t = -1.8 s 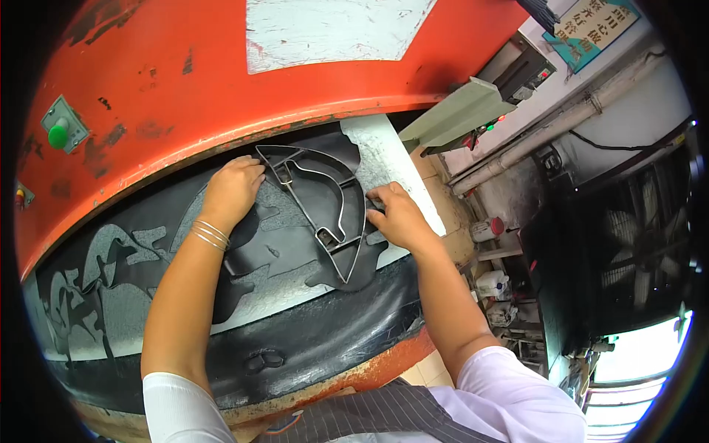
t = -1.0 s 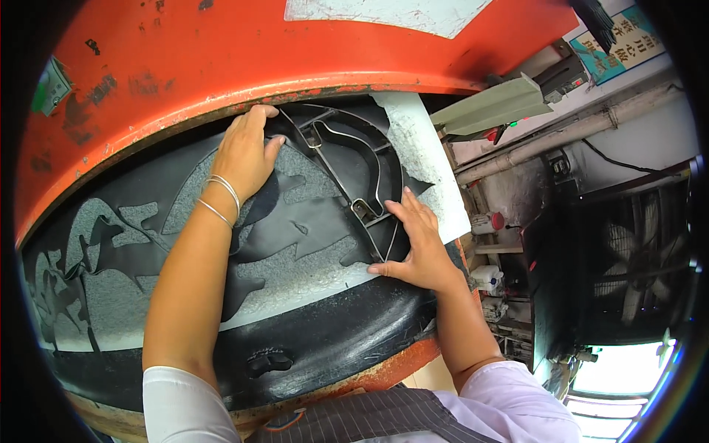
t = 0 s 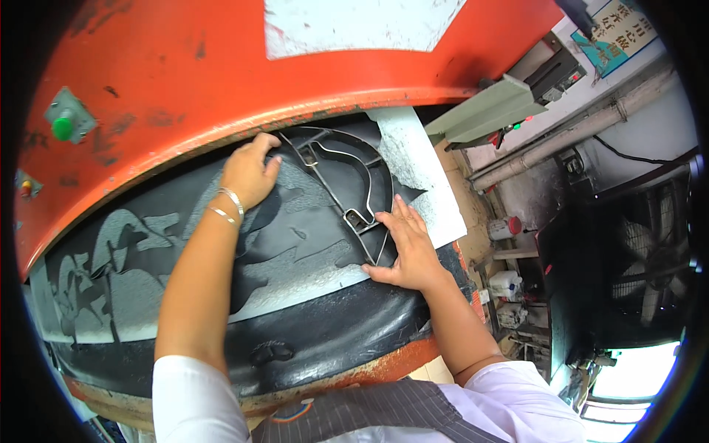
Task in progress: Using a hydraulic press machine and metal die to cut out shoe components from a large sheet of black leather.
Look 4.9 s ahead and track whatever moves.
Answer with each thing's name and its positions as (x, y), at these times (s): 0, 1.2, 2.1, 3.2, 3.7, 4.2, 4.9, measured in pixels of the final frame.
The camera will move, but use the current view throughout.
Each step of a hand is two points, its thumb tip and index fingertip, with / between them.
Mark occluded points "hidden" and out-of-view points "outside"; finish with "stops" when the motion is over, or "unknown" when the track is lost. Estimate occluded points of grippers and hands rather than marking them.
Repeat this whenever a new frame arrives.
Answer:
large curved metal cutting die: (345, 188) hidden (332, 164) (494, 317) (198, 417) (136, 387) (136, 387)
small metal cutting die: (271, 352) (271, 352) (271, 352) (271, 352) (271, 352) (271, 352) (121, 376)
sliding press table with white cutting board: (271, 310) (271, 310) (190, 277) (219, 264) stops
right hand: (368, 266)/(379, 212) (74, 180)/(83, 154) (270, 357)/(263, 335) (491, 341)/(489, 327) (252, 428)/(237, 411) (224, 375)/(205, 346) (126, 373)/(118, 348)

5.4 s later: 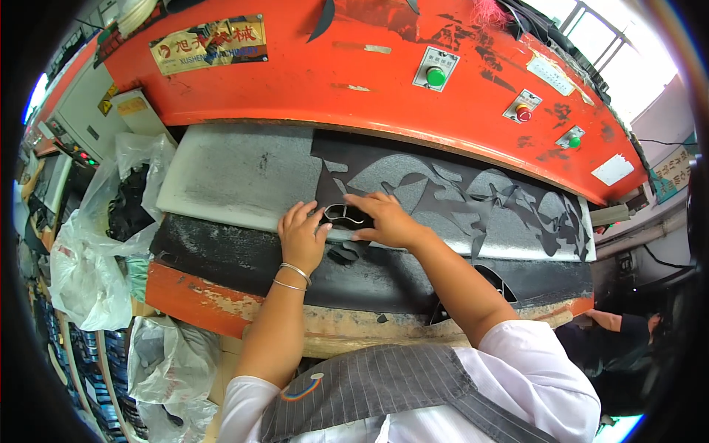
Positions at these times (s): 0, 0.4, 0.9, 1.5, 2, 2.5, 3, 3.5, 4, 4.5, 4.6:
small metal cutting die: (345, 216) (358, 215) (374, 210) (374, 210) (374, 210) (355, 232) (315, 249) (338, 231) hidden hidden hidden
sliding press table with white cutting board: (388, 253) (388, 253) (388, 253) (388, 253) (386, 245) (371, 273) (371, 273) (371, 273) (371, 273) (403, 231) (401, 224)
left hand: (328, 226)/(322, 208) (339, 222)/(333, 212) (368, 204)/(358, 193) (411, 256)/(397, 259) (360, 323)/(349, 323) (311, 283)/(308, 263) (309, 279)/(298, 249) (435, 240)/(429, 232) (465, 214)/(445, 222) (363, 315)/(352, 317) (358, 311)/(348, 314)
right hand: (359, 235)/(348, 198) (375, 232)/(370, 204) (520, 176)/(534, 161) (604, 190)/(604, 187) (385, 231)/(383, 214) (355, 241)/(355, 218) (331, 243)/(302, 222) (604, 174)/(597, 185) (598, 169)/(596, 188) (343, 238)/(333, 220) (326, 239)/(312, 221)

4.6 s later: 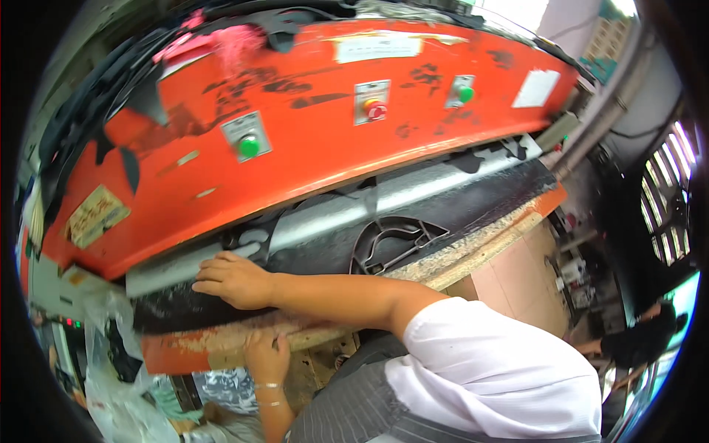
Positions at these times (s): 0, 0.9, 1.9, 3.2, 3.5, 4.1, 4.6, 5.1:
small metal cutting die: hidden (232, 232) (416, 168) hidden hidden (442, 136) (453, 176) (460, 154)
black leather sheet with cutouts: (366, 186) (366, 186) (366, 186) (366, 186) (366, 186) (391, 190) (394, 173) (368, 187)
sliding press table with white cutting board: (338, 238) (377, 247) (377, 247) (388, 216) (396, 214) (411, 237) stops
left hand: (281, 336)/(277, 340) (260, 268)/(262, 257) (400, 169)/(400, 155) (447, 255)/(440, 254) (445, 250)/(435, 248) (374, 171)/(368, 174) (375, 181)/(365, 175) (209, 145)/(169, 170)
right hand: (217, 294)/(198, 287) (231, 244)/(227, 241) (421, 179)/(414, 157) (470, 263)/(462, 238) (466, 257)/(464, 241) (436, 142)/(436, 131) (453, 186)/(450, 169) (455, 102)/(464, 89)

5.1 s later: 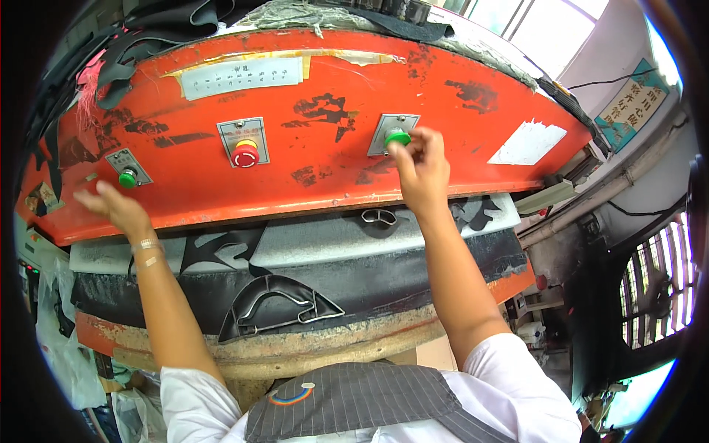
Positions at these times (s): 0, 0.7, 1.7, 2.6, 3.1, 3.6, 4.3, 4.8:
small metal cutting die: (378, 221) hidden (457, 223) (422, 265) (431, 216) (424, 198) (442, 187) (433, 187)
black leather sheet with cutouts: (266, 235) (266, 235) (349, 205) (321, 200) (326, 209) stops
sliding press table with white cutting board: (305, 266) (342, 243) (343, 269) (343, 269) (343, 269) (343, 269) (343, 269) (332, 255)
left hand: (98, 181)/(78, 193) (362, 320)/(352, 318) (412, 195)/(406, 184) (398, 178)/(393, 177) (407, 177)/(407, 159) (363, 206)/(359, 188) (111, 155)/(90, 176) (368, 339)/(367, 332)
right hand: (391, 149)/(411, 132) (374, 331)/(379, 309) (453, 229)/(459, 218) (432, 274)/(430, 259) (424, 219)/(426, 209) (411, 216)/(431, 184) (381, 146)/(401, 134) (392, 349)/(392, 324)

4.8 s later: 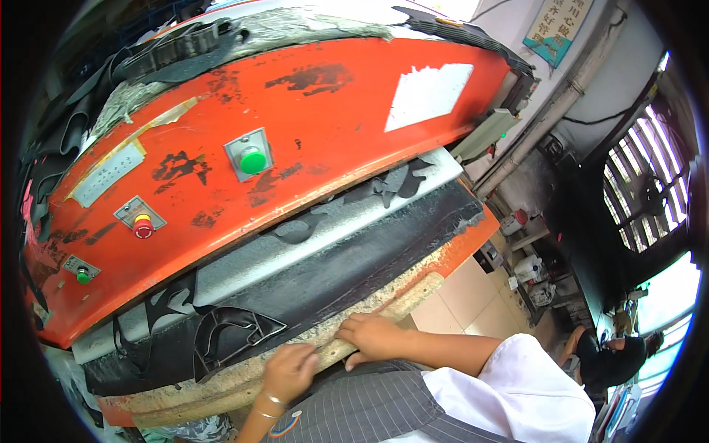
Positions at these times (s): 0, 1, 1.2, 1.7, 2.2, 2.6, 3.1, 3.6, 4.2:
small metal cutting die: (335, 189) (343, 186) (377, 180) (368, 190) (368, 186) (367, 190) (338, 169) (353, 178) (367, 186)
sliding press table with white cutting board: (288, 277) (298, 279) (298, 279) (298, 279) (298, 279) (298, 279) (298, 279) (297, 251) (312, 268)
left hand: (314, 357)/(312, 351) (321, 228)/(310, 204) (318, 226)/(309, 206) (355, 210)/(351, 203) (356, 205)/(354, 201) (347, 224)/(341, 206) (95, 266)/(76, 261) (308, 342)/(306, 332) (323, 344)/(318, 345)
right hand: (347, 361)/(341, 336) (341, 179)/(350, 170) (374, 173)/(382, 165) (372, 211)/(377, 177) (369, 206)/(378, 176) (369, 212)/(377, 178) (239, 154)/(264, 139) (336, 336)/(335, 309) (351, 188)/(370, 181)

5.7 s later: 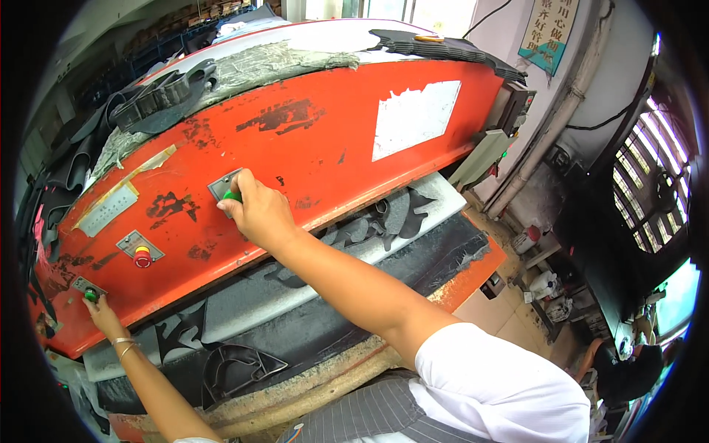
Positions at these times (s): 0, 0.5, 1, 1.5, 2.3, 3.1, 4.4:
small metal cutting die: (379, 210) hidden hidden hidden (411, 197) (405, 217) (389, 212)
black leather sheet with cutouts: (282, 275) (282, 275) (282, 275) (282, 275) (296, 231) stops
sliding press table with white cutting board: (294, 310) (294, 310) (294, 310) (322, 282) (307, 301) stops
left hand: (97, 291)/(85, 292) (116, 298)/(95, 313) (189, 351)/(190, 346) (386, 245)/(385, 240) (384, 226)/(378, 225) (383, 231)/(390, 223) (354, 235)/(350, 214)
right hand: (219, 206)/(240, 187) (272, 271)/(284, 243) (340, 342)/(349, 323) (359, 367)/(358, 340) (406, 177)/(409, 183) (398, 235)/(411, 202) (392, 224)/(417, 195)

